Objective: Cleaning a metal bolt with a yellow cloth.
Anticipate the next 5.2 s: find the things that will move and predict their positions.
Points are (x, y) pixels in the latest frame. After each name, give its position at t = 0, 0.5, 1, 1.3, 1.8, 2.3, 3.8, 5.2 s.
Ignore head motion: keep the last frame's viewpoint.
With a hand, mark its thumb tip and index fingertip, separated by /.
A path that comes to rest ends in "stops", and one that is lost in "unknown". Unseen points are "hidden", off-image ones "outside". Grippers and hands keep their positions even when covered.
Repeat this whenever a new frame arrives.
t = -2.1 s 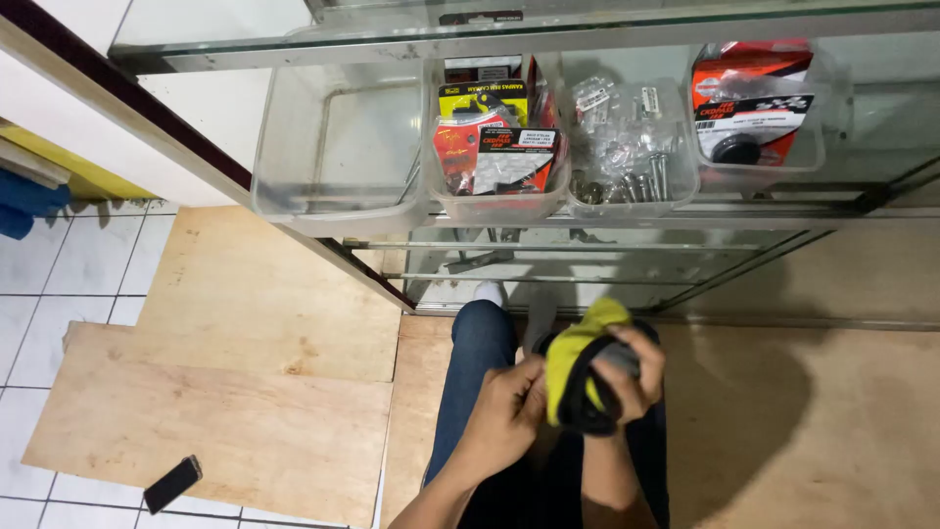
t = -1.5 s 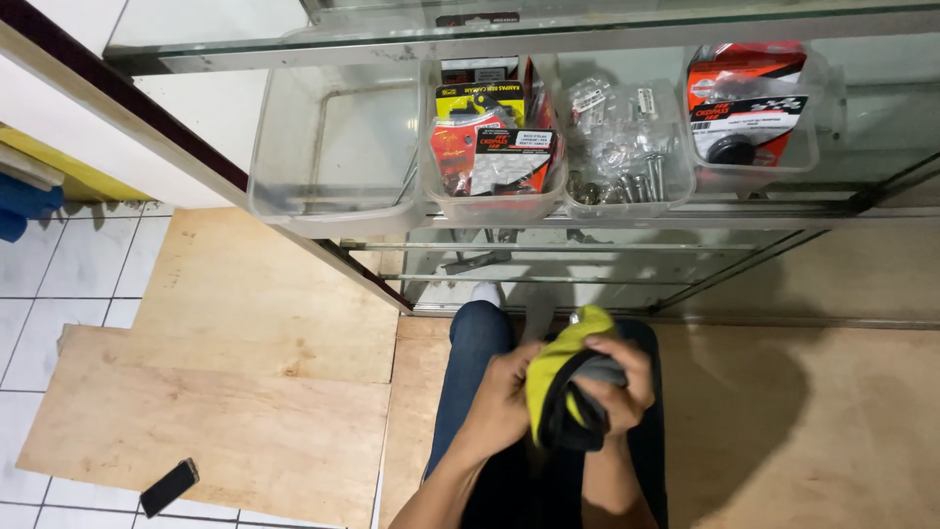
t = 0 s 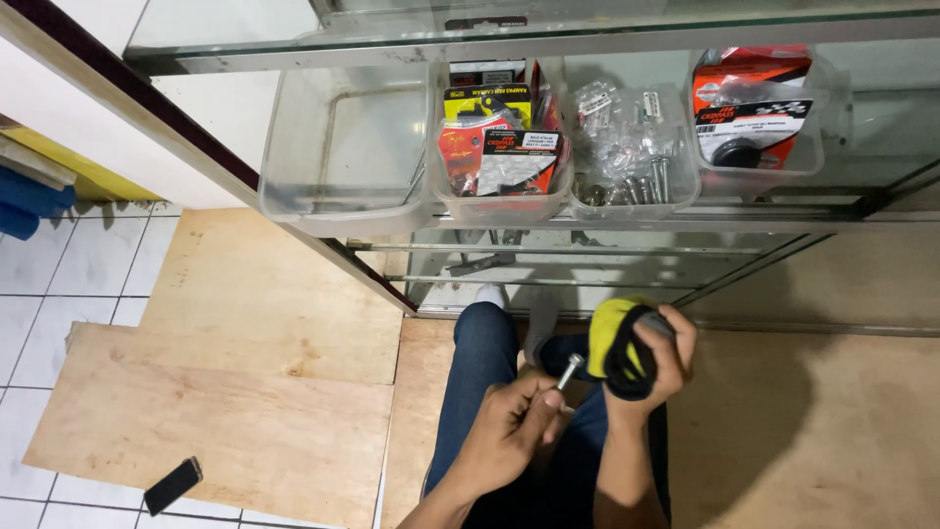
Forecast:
yellow and grey cloth: (621, 347) (612, 368) (587, 392) (641, 352) (613, 346) (583, 374) (615, 372) (598, 377)
silver metal bolt: (567, 373) (572, 370) (569, 383) (567, 392) (564, 380) hidden (542, 351) (557, 384)
left hand: (557, 393)/(556, 415) (565, 394)/(565, 415) (555, 387)/(558, 393) (559, 398)/(562, 393) (559, 399)/(564, 407) (544, 383)/(551, 382) (534, 375)/(542, 360) (552, 398)/(559, 395)
right hand: (623, 331)/(635, 327) (607, 354)/(622, 342) (589, 398)/(592, 392) (626, 331)/(646, 328) (610, 332)/(624, 327) (570, 366)/(586, 360) (624, 350)/(633, 345) (597, 371)/(602, 368)

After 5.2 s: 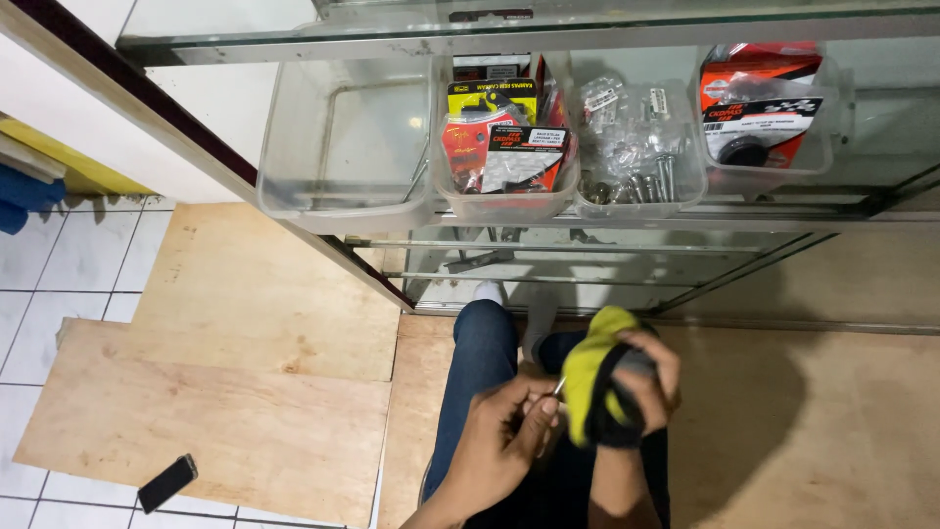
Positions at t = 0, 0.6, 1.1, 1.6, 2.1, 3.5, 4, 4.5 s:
yellow and grey cloth: (601, 379) (606, 360) (582, 384) (562, 388) (567, 400) (607, 350) (589, 355) (587, 369)
silver metal bolt: (560, 386) (558, 381) (553, 356) (547, 332) (548, 347) (562, 368) (550, 361) (550, 377)
left hand: (555, 401)/(562, 397) (548, 403)/(552, 409) (544, 387)/(549, 390) (529, 368)/(537, 369) (531, 377)/(543, 366) (553, 388)/(556, 392) (541, 379)/(547, 374) (550, 385)/(561, 377)
right hand: (600, 373)/(605, 370) (598, 352)/(609, 341) (573, 374)/(584, 363) (558, 385)/(564, 372) (581, 399)/(587, 389) (597, 339)/(608, 335) (580, 345)/(586, 340) (586, 366)/(590, 362)

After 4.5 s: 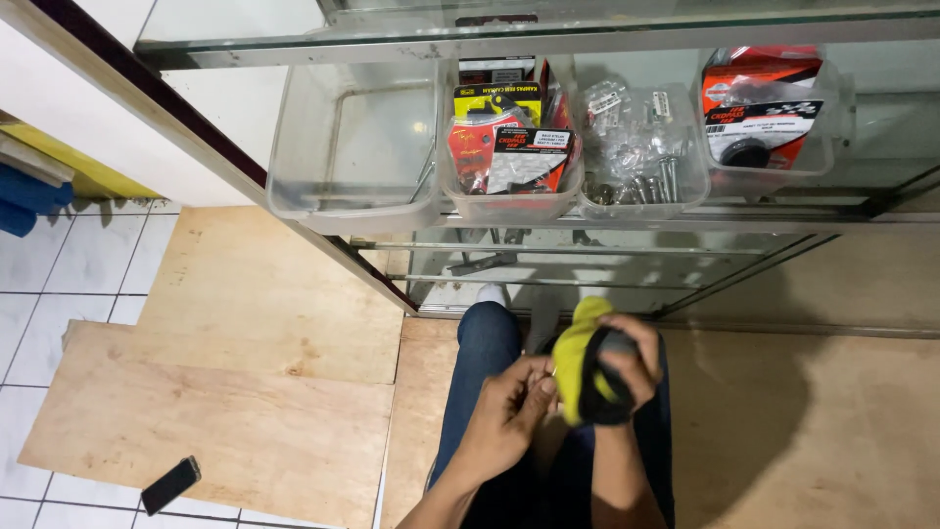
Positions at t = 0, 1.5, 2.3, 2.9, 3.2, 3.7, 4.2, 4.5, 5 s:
yellow and grey cloth: (589, 366) (602, 372) (582, 385) (578, 390) (615, 361) (613, 353) (629, 359) (559, 415) (576, 408)
silver metal bolt: (552, 373) (537, 339) (552, 343) (565, 347) (554, 364) (541, 377) (566, 393) (560, 341) (557, 343)
left hand: (553, 381)/(564, 373) (534, 365)/(541, 352) (545, 379)/(552, 386) (545, 388)/(556, 382) (542, 383)/(554, 383) (541, 403)/(545, 400) (552, 410)/(558, 420) (550, 372)/(554, 365) (548, 362)/(554, 360)
right hand: (588, 363)/(592, 359) (612, 360)/(616, 349) (584, 393)/(588, 386) (574, 388)/(585, 388) (615, 340)/(622, 338) (603, 334)/(619, 326) (619, 346)/(626, 338) (576, 428)/(581, 417) (579, 389)/(587, 380)

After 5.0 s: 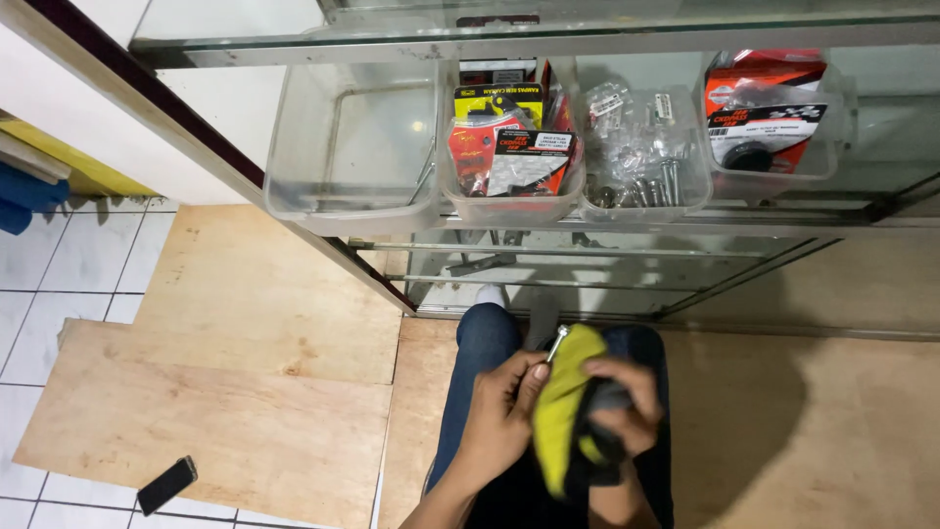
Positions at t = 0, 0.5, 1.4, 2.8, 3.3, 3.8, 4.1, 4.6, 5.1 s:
yellow and grey cloth: (574, 411) (598, 379) (609, 363) (584, 408) (629, 374) (596, 424) (594, 422) (588, 378) (594, 380)
silver metal bolt: (555, 345) (539, 354) (573, 378) (565, 355) (502, 388) (537, 385) (549, 378) (553, 381) (558, 384)
left hand: (546, 365)/(553, 363) (537, 374)/(546, 370) (562, 399)/(567, 407) (551, 379)/(555, 391) (536, 399)/(534, 390) (548, 388)/(550, 376) (545, 385)/(541, 377) (550, 391)/(548, 396) (553, 399)/(549, 413)
right hand: (577, 393)/(585, 383) (605, 358)/(615, 355) (627, 357)/(626, 350) (631, 397)/(621, 367) (626, 350)/(631, 326) (579, 398)/(564, 385) (575, 398)/(562, 381) (585, 360)/(598, 346) (585, 366)/(596, 353)

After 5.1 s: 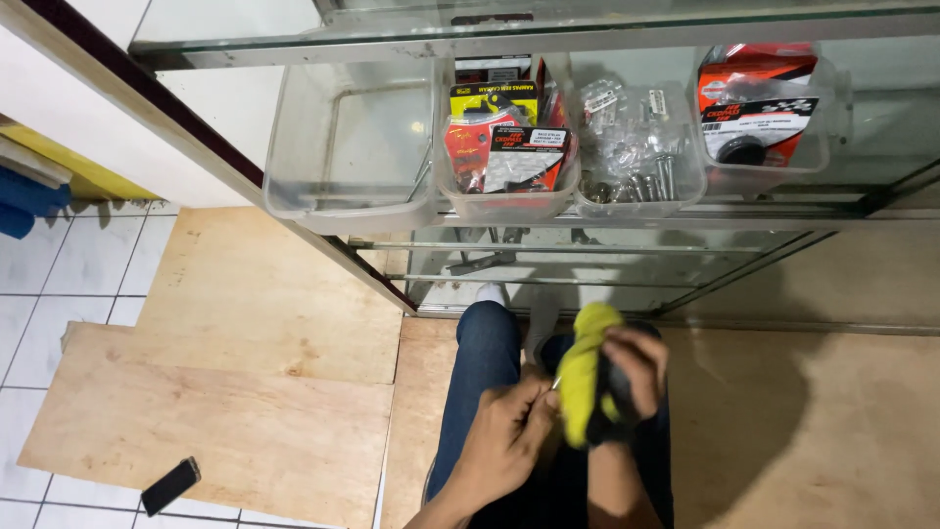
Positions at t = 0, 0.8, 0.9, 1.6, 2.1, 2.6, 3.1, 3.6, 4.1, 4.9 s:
yellow and grey cloth: (593, 378) (612, 359) (564, 402) (561, 407) (566, 410) (614, 381) (648, 360) (625, 358) (608, 363) (605, 382)
silver metal bolt: (557, 382) (536, 351) (532, 340) (562, 341) (549, 347) (539, 358) (562, 391) (574, 390) (565, 372) (549, 350)
left hand: (552, 397)/(548, 411) (534, 383)/(542, 375) (529, 373)/(529, 369) (540, 377)/(545, 389) (540, 373)/(540, 373) (530, 378)/(541, 397) (542, 411)/(544, 432) (548, 412)/(552, 418) (554, 395)/(546, 401) (538, 367)/(540, 370)
right hand: (584, 363)/(594, 351) (626, 340)/(645, 327) (596, 372)/(594, 364) (562, 393)/(572, 380) (592, 386)/(592, 379) (634, 352)/(652, 346) (648, 325)/(666, 320) (629, 337)/(644, 323) (597, 343)/(617, 325) (603, 362)/(620, 345)

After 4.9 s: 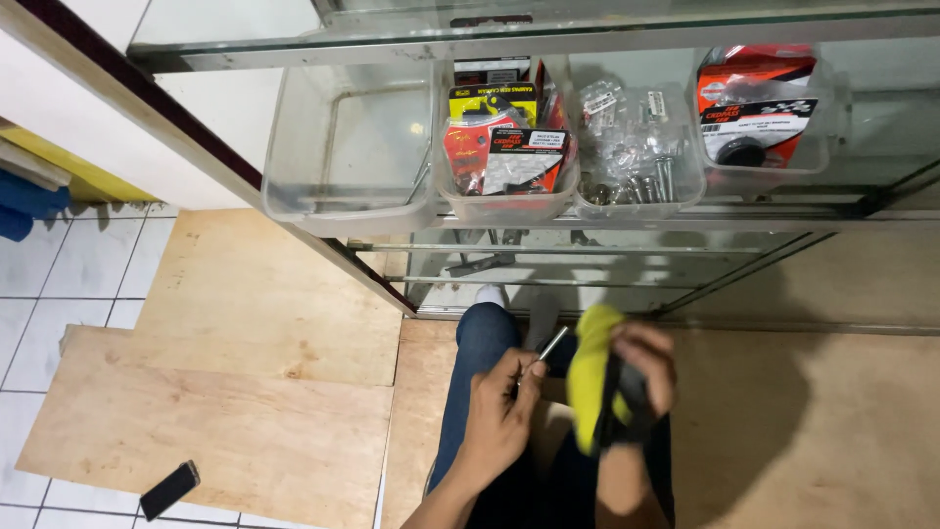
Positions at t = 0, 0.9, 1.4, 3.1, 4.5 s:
yellow and grey cloth: (605, 381) (600, 346) (573, 325) (562, 334) (571, 328)
silver metal bolt: (549, 348) (575, 388) (562, 385) hidden hidden
left hand: (538, 366)/(540, 368) (563, 405)/(565, 422) (559, 406)/(564, 419) unknown
right hand: (604, 361)/(620, 344) (604, 333)/(623, 317) (573, 319)/(586, 292) (577, 335)/(574, 317) (583, 335)/(584, 313)

